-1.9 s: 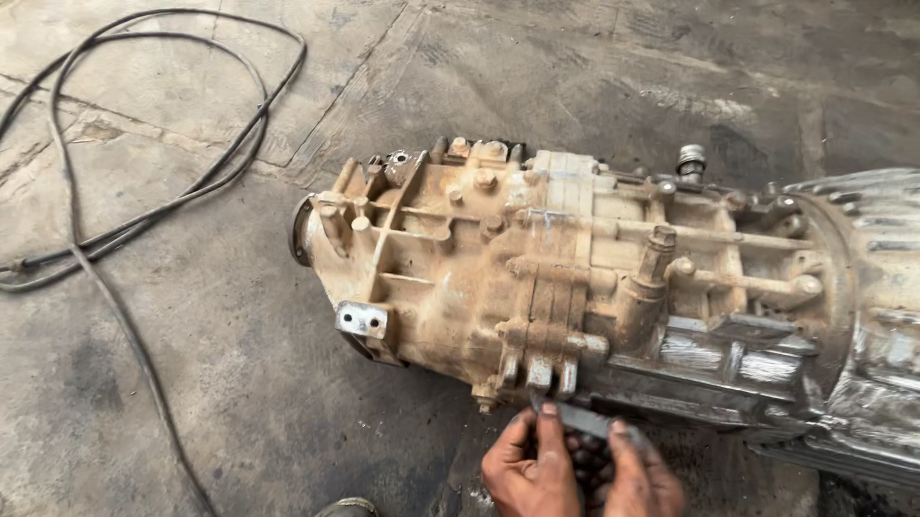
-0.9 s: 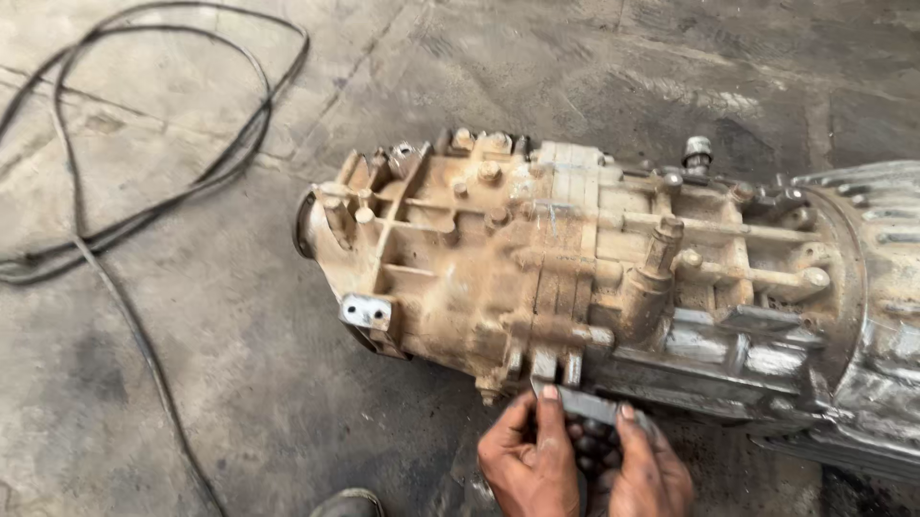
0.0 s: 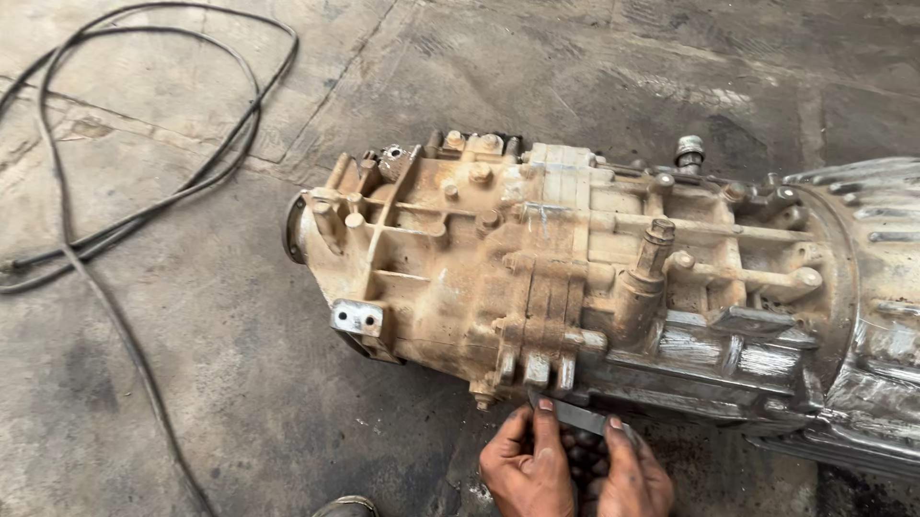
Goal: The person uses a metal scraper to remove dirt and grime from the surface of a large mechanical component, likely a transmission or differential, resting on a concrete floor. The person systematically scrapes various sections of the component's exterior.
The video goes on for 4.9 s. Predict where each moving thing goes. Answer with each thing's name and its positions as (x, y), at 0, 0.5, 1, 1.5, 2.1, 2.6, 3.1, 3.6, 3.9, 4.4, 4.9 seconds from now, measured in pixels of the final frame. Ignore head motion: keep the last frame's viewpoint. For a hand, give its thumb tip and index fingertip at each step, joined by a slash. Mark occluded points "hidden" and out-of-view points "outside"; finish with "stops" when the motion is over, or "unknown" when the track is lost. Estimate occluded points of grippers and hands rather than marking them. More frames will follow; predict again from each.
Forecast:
flat metal scraper blade: (581, 418) (587, 404) (585, 409) (581, 410) (592, 392) (595, 415) (597, 416) (593, 411) stops

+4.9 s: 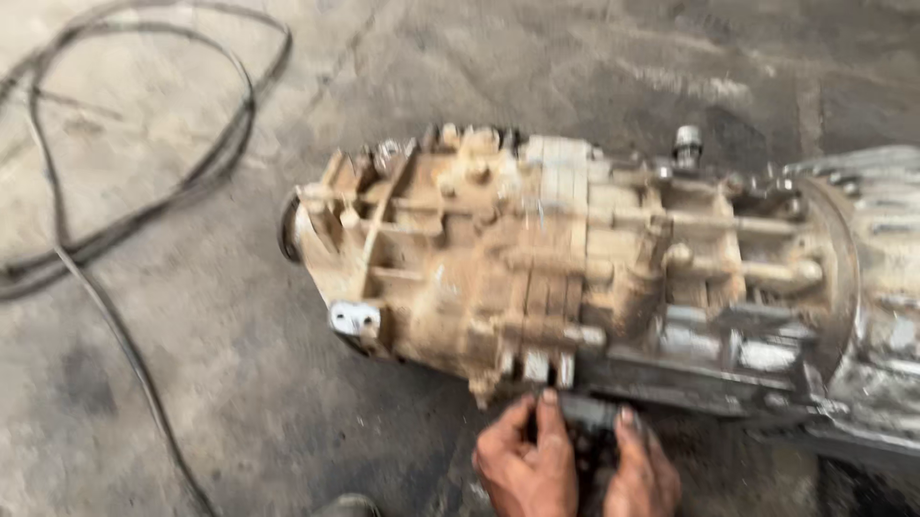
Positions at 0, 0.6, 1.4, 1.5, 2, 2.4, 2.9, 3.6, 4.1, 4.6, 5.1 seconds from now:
flat metal scraper blade: (588, 411) (599, 392) (594, 412) (594, 416) (602, 411) (590, 400) (602, 412) (593, 416) (600, 407) (599, 417) (595, 408)
left hand: (547, 399)/(552, 410) (558, 391)/(568, 410) (555, 407)/(565, 412) (557, 407)/(567, 408) (556, 400)/(565, 416) (551, 400)/(563, 413) (560, 401)/(563, 401) (556, 404)/(566, 411) (553, 397)/(558, 409) (560, 399)/(571, 411) (558, 404)/(564, 406)
right hand: (629, 415)/(618, 412) (645, 430)/(624, 422) (628, 422)/(609, 420) (635, 420)/(619, 419) (634, 423)/(610, 420) (633, 416)/(613, 413) (640, 419)/(625, 414) (632, 420)/(622, 416) (642, 423)/(618, 417) (645, 421)/(622, 415) (642, 414)/(625, 415)

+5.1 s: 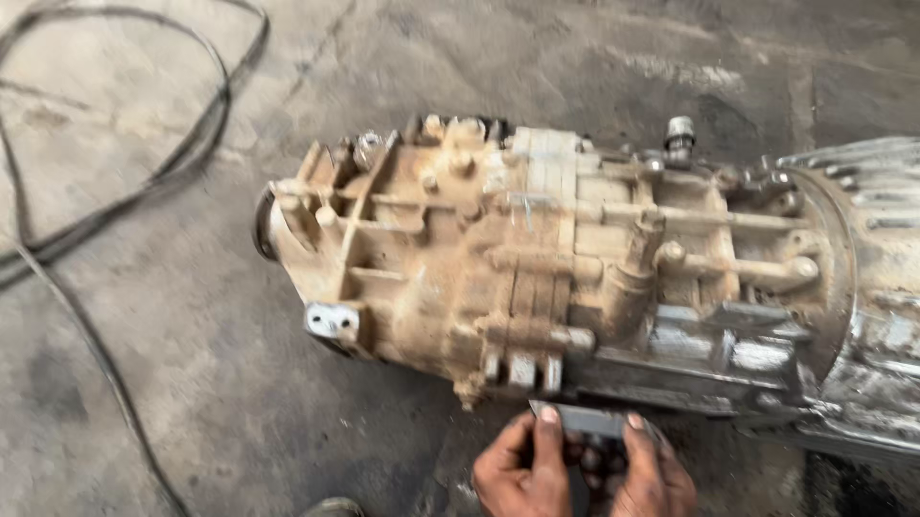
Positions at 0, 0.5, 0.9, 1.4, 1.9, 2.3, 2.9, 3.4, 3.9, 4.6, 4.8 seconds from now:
flat metal scraper blade: (591, 421) (602, 423) (599, 406) (593, 420) (584, 416) (575, 418) (580, 415) (562, 419) (557, 411) (537, 397) (556, 423)
left hand: (553, 418)/(559, 419) (552, 410)/(561, 411) (554, 404)/(561, 416) (548, 408)/(565, 422) (539, 404)/(556, 414) (536, 403)/(548, 413) (538, 419)/(541, 419) (530, 426)/(538, 437) (527, 430)/(537, 440) (506, 433)/(519, 436) (519, 424)/(524, 440)
right hand: (640, 426)/(622, 427) (643, 436)/(625, 430) (644, 426)/(620, 424) (635, 432)/(612, 425) (618, 423)/(598, 422) (612, 423)/(593, 419) (624, 417)/(611, 413) (600, 413)/(602, 411) (593, 406)/(594, 403) (585, 403)/(586, 389) (591, 412)/(591, 405)

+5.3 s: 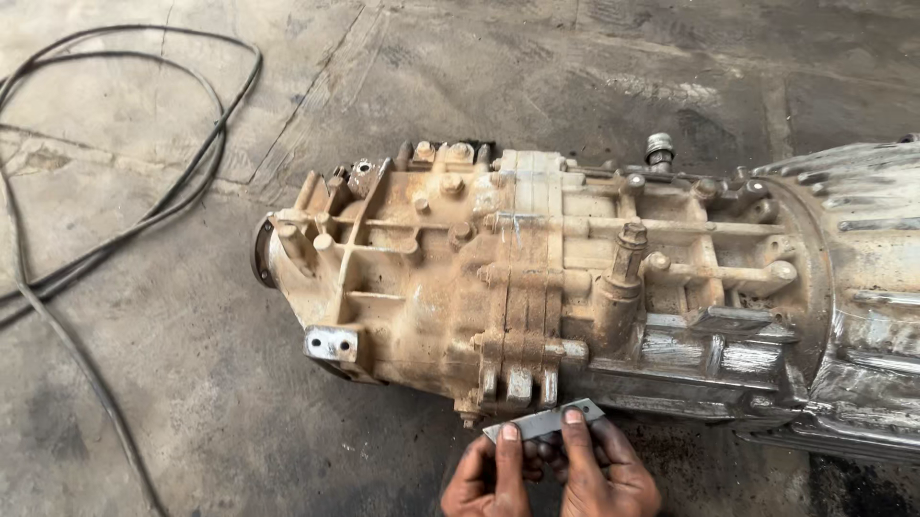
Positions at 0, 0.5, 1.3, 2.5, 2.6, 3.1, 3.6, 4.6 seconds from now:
flat metal scraper blade: (542, 422) (534, 420) (546, 414) (584, 420) (596, 414) (606, 413) (615, 440) (608, 423)
left hand: (505, 419)/(513, 420) (498, 416)/(509, 415) (499, 412)/(504, 405) (549, 414)/(553, 424) (554, 410)/(563, 427) (558, 403)/(574, 419) (568, 407)/(582, 430) (563, 415)/(579, 421)
right hand: (569, 412)/(567, 407) (563, 421)/(562, 419) (580, 413)/(583, 405) (617, 425)/(613, 426) (635, 428)/(633, 429) (647, 425)/(650, 430) (634, 422)/(616, 420) (649, 429)/(652, 435)

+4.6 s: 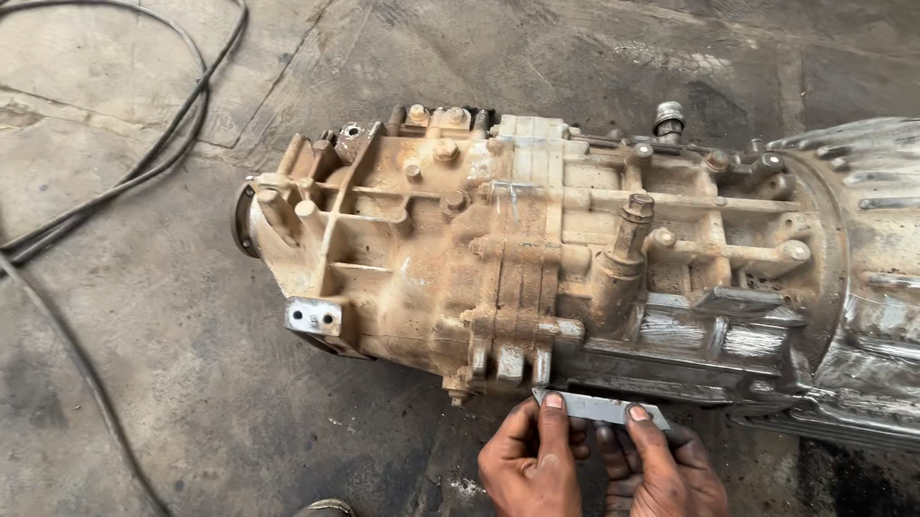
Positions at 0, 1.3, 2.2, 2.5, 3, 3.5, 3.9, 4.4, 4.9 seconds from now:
flat metal scraper blade: (598, 409) (610, 383) (534, 441) (536, 439) (548, 439) (533, 429) (542, 421) stops
left hand: (552, 400)/(568, 407) (556, 392)/(563, 398) (389, 417)/(396, 430) (380, 415)/(388, 422) (365, 419)/(381, 427) (367, 417)/(384, 424) (356, 417)/(371, 424) (352, 415)/(369, 422) (335, 417)/(353, 419)
right hand: (640, 416)/(642, 422) (665, 410)/(658, 407) (549, 421)/(550, 413) (547, 414)/(549, 403) (555, 406)/(548, 399) (545, 405)/(540, 389) (562, 400)/(554, 395) (545, 405)/(538, 397) (567, 404)/(562, 399)

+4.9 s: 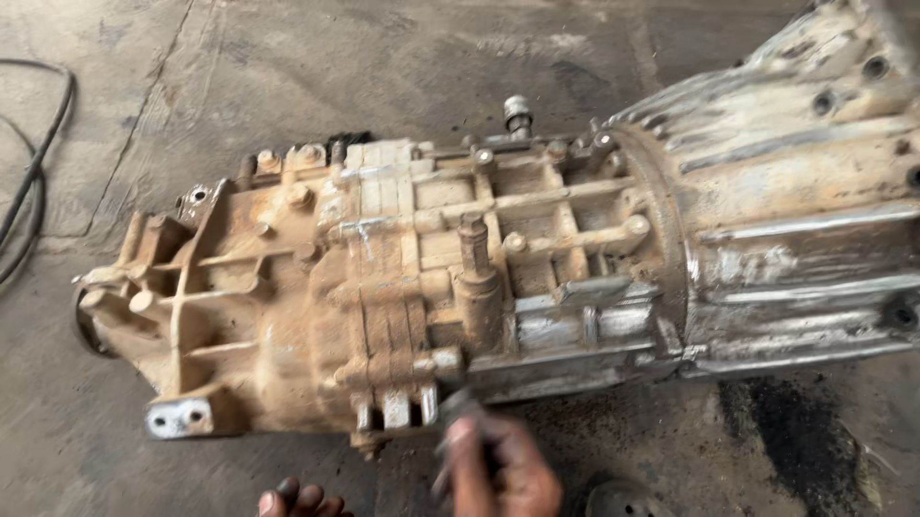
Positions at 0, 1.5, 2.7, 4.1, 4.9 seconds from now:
flat metal scraper blade: (448, 448) (582, 420) (462, 456) (467, 462) (450, 460)
left hand: (269, 489)/(294, 482) (275, 481)/(301, 476) (518, 389)/(501, 360) (413, 448)/(435, 426) (406, 451)/(400, 462)
right hand: (468, 426)/(465, 420) (590, 430)/(588, 410) (468, 443)/(455, 442) (471, 441)/(456, 429) (458, 443)/(443, 432)

